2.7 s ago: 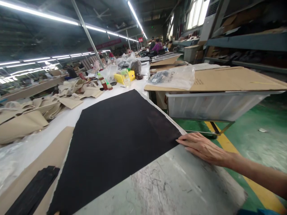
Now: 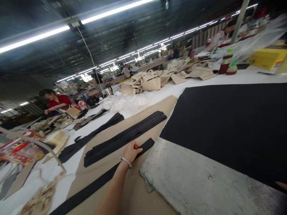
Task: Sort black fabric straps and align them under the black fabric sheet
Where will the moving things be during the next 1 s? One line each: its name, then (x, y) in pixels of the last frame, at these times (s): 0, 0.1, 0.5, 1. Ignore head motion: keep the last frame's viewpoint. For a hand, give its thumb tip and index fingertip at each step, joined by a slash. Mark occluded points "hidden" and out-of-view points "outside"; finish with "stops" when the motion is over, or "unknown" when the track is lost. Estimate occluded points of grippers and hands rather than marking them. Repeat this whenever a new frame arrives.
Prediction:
long black fabric strap: (105, 178) (105, 178) (100, 181) (99, 182)
left hand: (141, 149)/(139, 148) (141, 148)/(138, 148) (136, 145)/(134, 147) (138, 151)/(138, 147)

